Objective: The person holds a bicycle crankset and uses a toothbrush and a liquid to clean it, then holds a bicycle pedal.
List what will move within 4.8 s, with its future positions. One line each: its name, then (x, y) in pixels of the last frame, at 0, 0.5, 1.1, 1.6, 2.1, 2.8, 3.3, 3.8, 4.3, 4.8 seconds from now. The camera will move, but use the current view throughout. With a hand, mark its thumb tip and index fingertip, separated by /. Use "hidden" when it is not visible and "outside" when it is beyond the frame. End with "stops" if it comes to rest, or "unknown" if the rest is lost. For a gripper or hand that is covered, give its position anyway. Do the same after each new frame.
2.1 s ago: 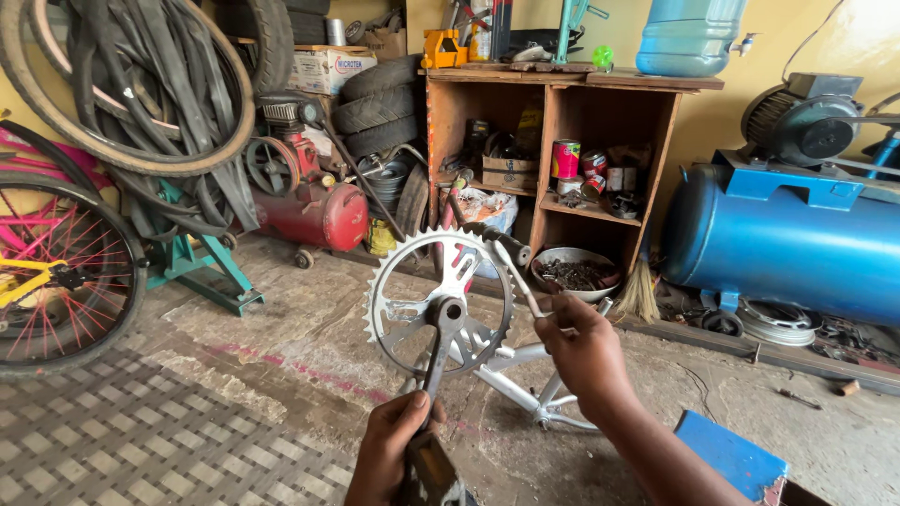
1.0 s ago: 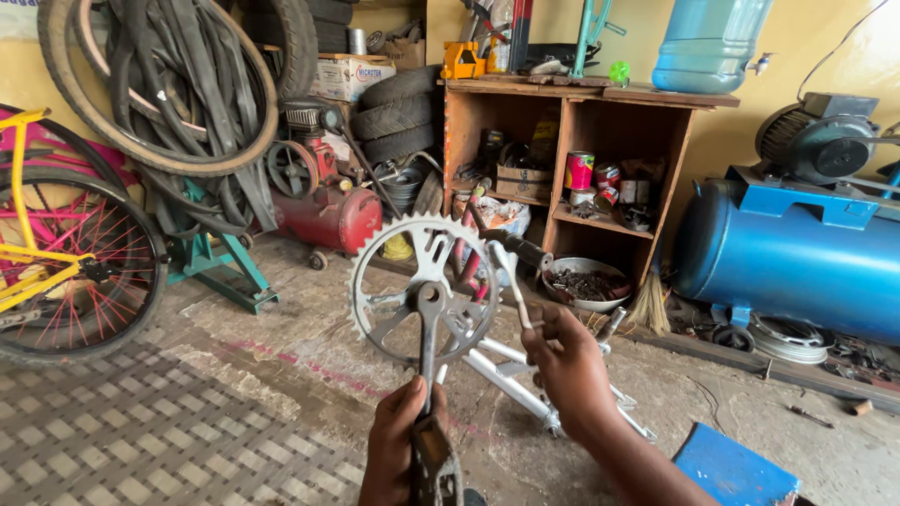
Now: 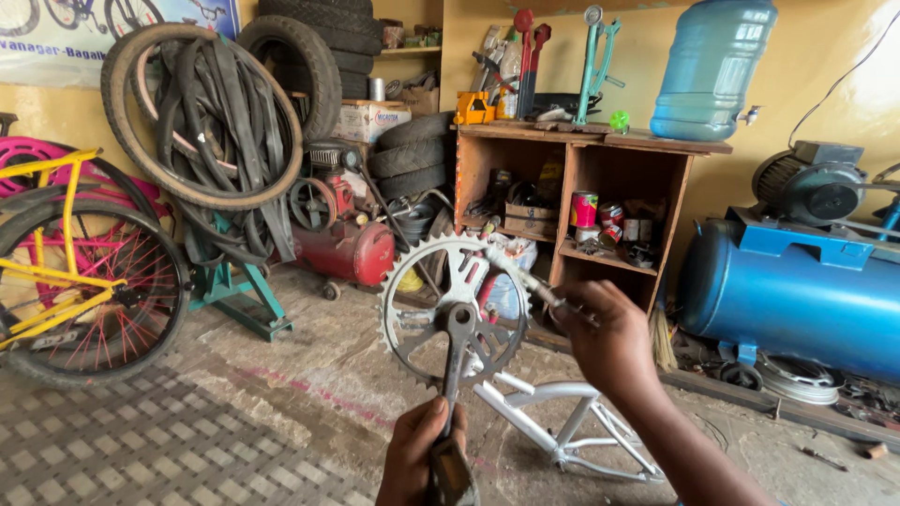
bicycle crankset with pedal: (457, 342) (407, 338) (410, 336) (397, 311) (474, 312) (472, 306) (461, 304) (460, 311) (465, 307) (469, 307)
toothbrush: (534, 285) (504, 458) (510, 463) (515, 467) (558, 288) (524, 317) (495, 325) (501, 334) (511, 320) (532, 320)
left hand: (441, 403)/(462, 419) (406, 373)/(420, 390) (407, 368)/(420, 381) (380, 361)/(413, 372) (458, 361)/(482, 390) (463, 353)/(490, 377) (455, 352)/(489, 373) (456, 353)/(493, 374) (468, 353)/(487, 374) (469, 354)/(490, 377)
right hand: (561, 311)/(556, 299) (530, 480)/(531, 472) outside (539, 495)/outside (588, 334)/(586, 309) (547, 369)/(547, 332) (516, 377)/(513, 351) (523, 381)/(522, 361) (527, 367)/(526, 349) (543, 369)/(544, 352)

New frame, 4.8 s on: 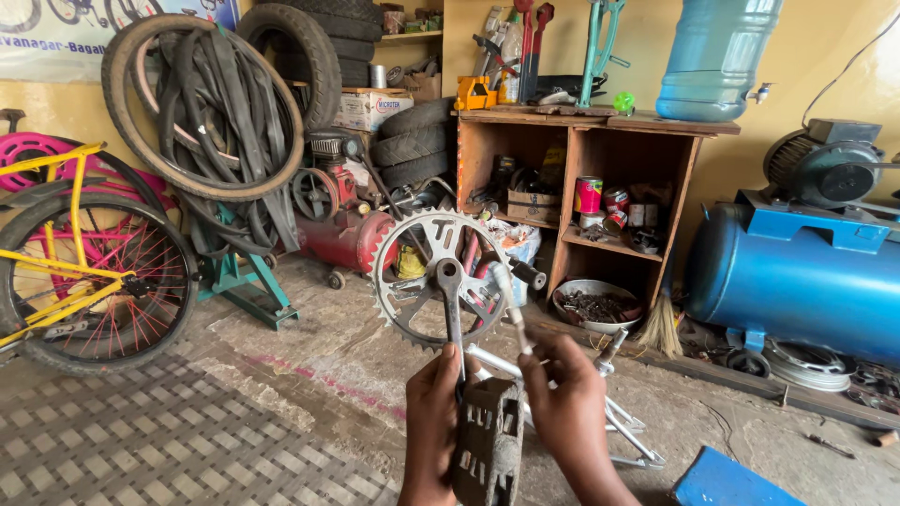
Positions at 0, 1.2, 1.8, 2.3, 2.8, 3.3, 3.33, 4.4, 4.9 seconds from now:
toothbrush: (515, 312) (490, 323) (495, 334) (524, 327) (517, 330) (527, 313) (533, 305) (536, 289) (556, 227)
right hand: (524, 360)/(526, 343) (502, 364)/(499, 347) (519, 392)/(517, 379) (541, 376)/(542, 369) (541, 373)/(536, 362) (550, 348)/(542, 331) (551, 346)/(544, 329) (559, 327)/(557, 313) (582, 265)/(579, 245)

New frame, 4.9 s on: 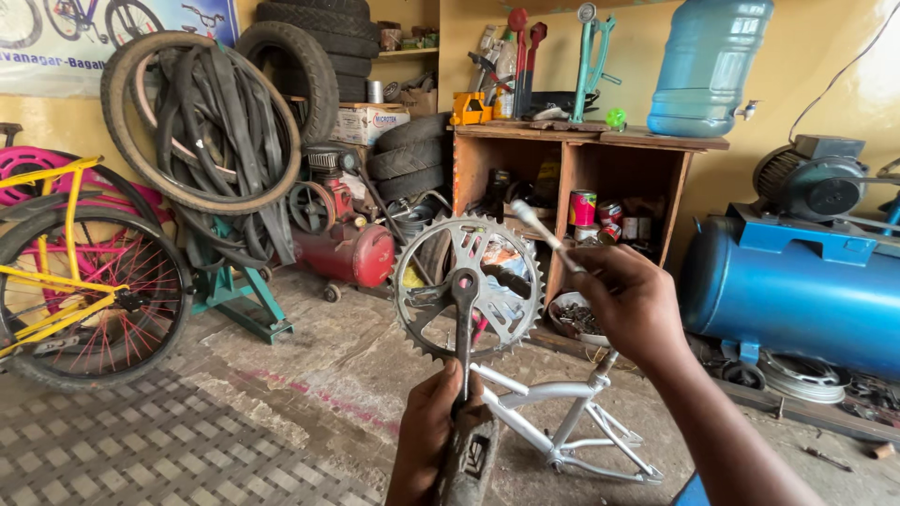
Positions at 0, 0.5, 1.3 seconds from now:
bicycle crankset with pedal: (464, 311) (441, 312) (397, 385)
toothbrush: (551, 240) (544, 333) hidden
left hand: (449, 363)/(473, 389) (435, 359)/(459, 380) (399, 410)/(408, 420)
right hand: (577, 278)/(573, 258) (578, 368)/(572, 345) outside

